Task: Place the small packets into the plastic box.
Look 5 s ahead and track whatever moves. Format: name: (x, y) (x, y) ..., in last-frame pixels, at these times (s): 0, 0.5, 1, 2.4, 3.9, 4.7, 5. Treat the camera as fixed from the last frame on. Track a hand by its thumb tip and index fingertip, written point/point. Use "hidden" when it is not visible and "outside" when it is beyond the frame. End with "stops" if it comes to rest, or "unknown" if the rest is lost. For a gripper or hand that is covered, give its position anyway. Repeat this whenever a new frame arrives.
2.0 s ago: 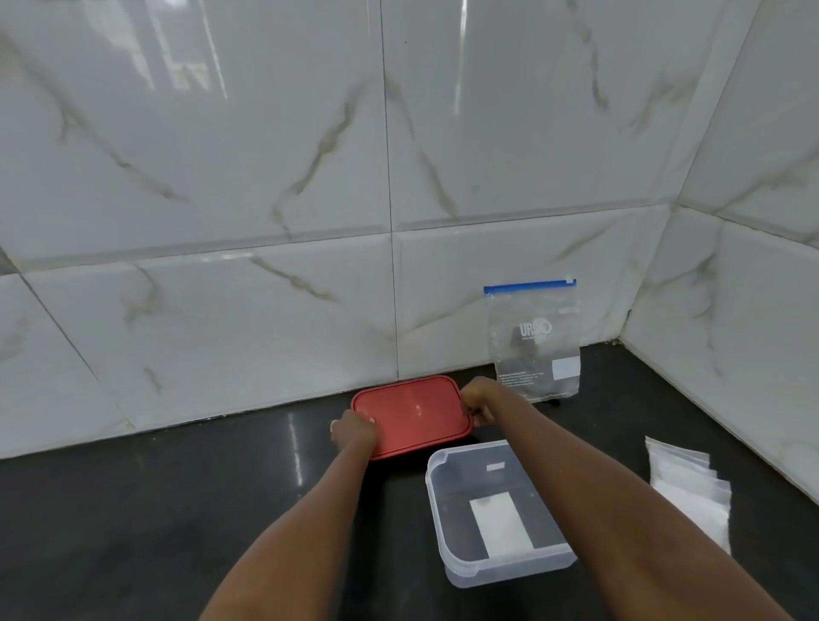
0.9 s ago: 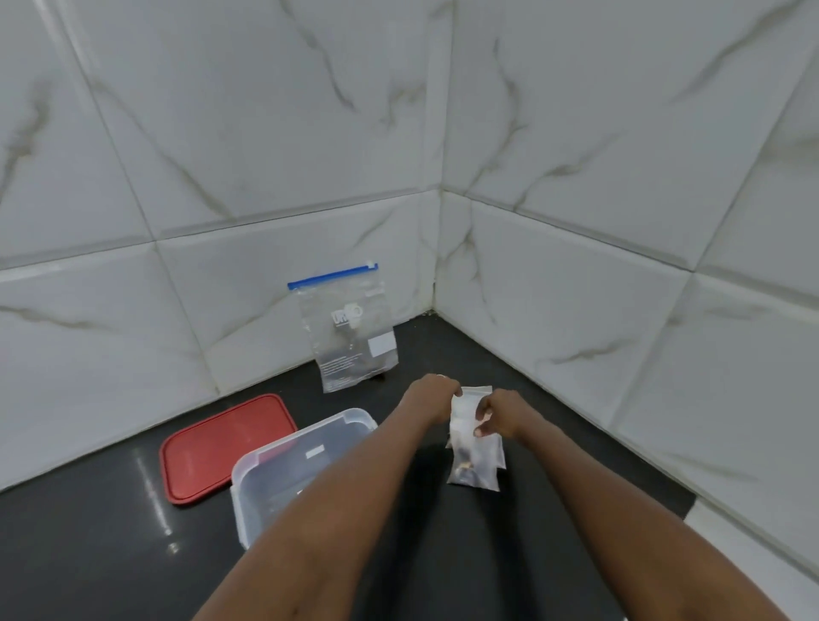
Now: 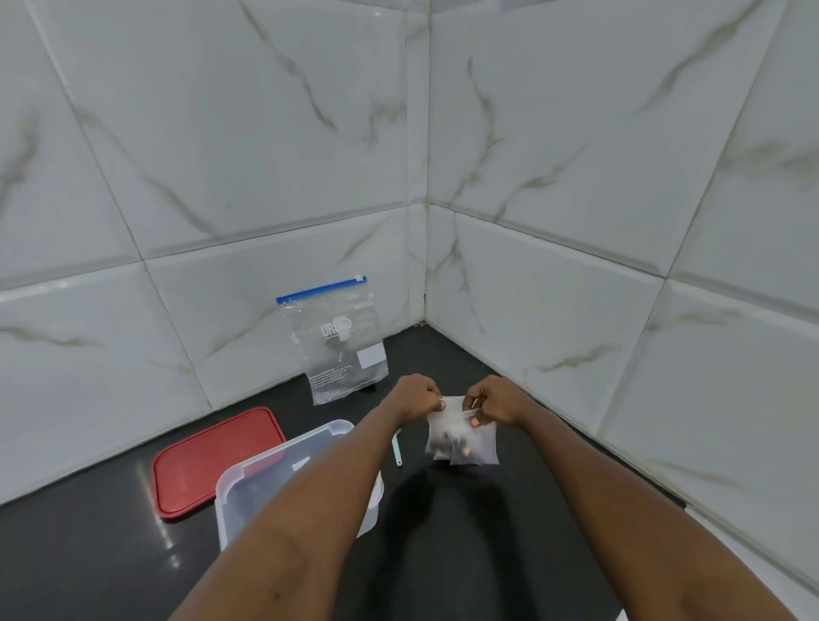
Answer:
small clear packet: (444, 429) (349, 404) (273, 498) (274, 481) hidden hidden hidden
small clear packet: (475, 439) (384, 410) (300, 472) hidden (334, 478) hidden hidden
small clear packet: (455, 404) (455, 404) hidden hidden (396, 391) (267, 511) (273, 510)
small clear packet: (456, 422) (456, 422) (456, 422) (454, 438) (441, 399) (313, 488) (327, 486)
left hand: (439, 404)/(437, 405) (347, 373)/(341, 376) (269, 472)/(280, 463) (397, 391)/(404, 386) (386, 369)/(389, 368) (275, 474)/(289, 465) (276, 481)/(282, 473)
right hand: (478, 425)/(467, 416) (400, 365)/(392, 365) (321, 414)/(312, 411) (439, 401)/(442, 398) (446, 370)/(435, 375) (322, 446)/(320, 454) (328, 452)/(326, 446)

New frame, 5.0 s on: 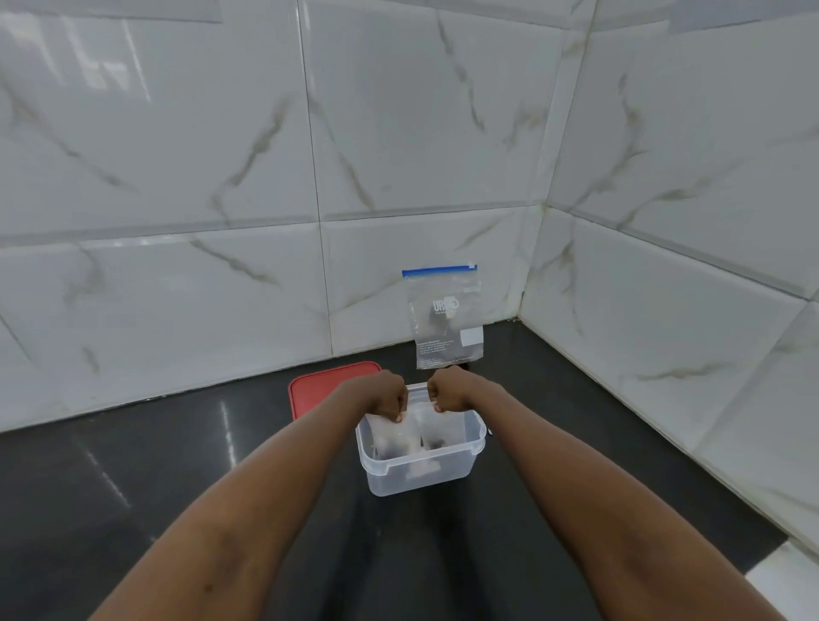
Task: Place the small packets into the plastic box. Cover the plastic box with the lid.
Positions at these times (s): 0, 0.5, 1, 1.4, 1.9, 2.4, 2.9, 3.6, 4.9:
red lid: (329, 387) (329, 387) (338, 385) (379, 346) (418, 413) (417, 419) (418, 420) (414, 416) (354, 368)
clear plastic box: (421, 447) (421, 447) (421, 447) (421, 447) (421, 447) (421, 447) (421, 447) (418, 460) (362, 405)
left hand: (395, 416)/(397, 412) (309, 375)/(305, 382) (291, 372)/(294, 381) (335, 355)/(338, 348) (351, 394)/(351, 400) (352, 406)/(357, 413) (358, 384)/(355, 411) (353, 385)/(349, 411) (298, 366)/(299, 383)
right hand: (440, 402)/(435, 399) (404, 353)/(406, 358) (345, 368)/(362, 368) (418, 340)/(418, 329) (454, 372)/(453, 373) (465, 383)/(461, 383) (459, 372)/(462, 393) (455, 375)/(458, 398) (397, 369)/(393, 369)

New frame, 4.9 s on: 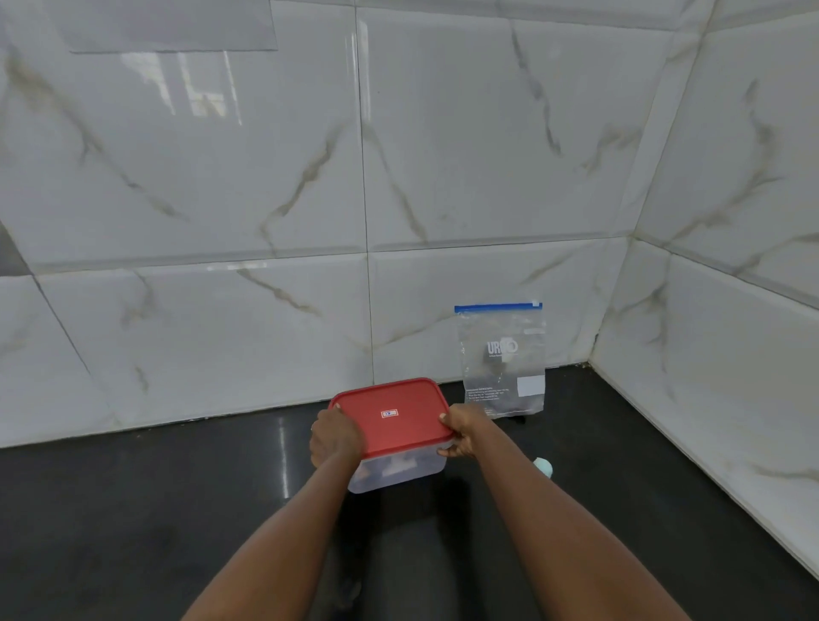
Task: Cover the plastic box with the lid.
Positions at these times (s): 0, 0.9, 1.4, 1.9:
red lid: (392, 416) (377, 393) stops
clear plastic box: (397, 458) (383, 430) (381, 427) (379, 422)
light blue scoop: (544, 470) (491, 454) (462, 446) (446, 430)
left hand: (332, 409)/(333, 425) (391, 378)/(376, 380) (427, 419)/(415, 379) (427, 418)/(416, 380)
right hand: (439, 422)/(435, 421) (527, 449)/(531, 439) (456, 428)/(460, 421) (443, 409)/(442, 409)

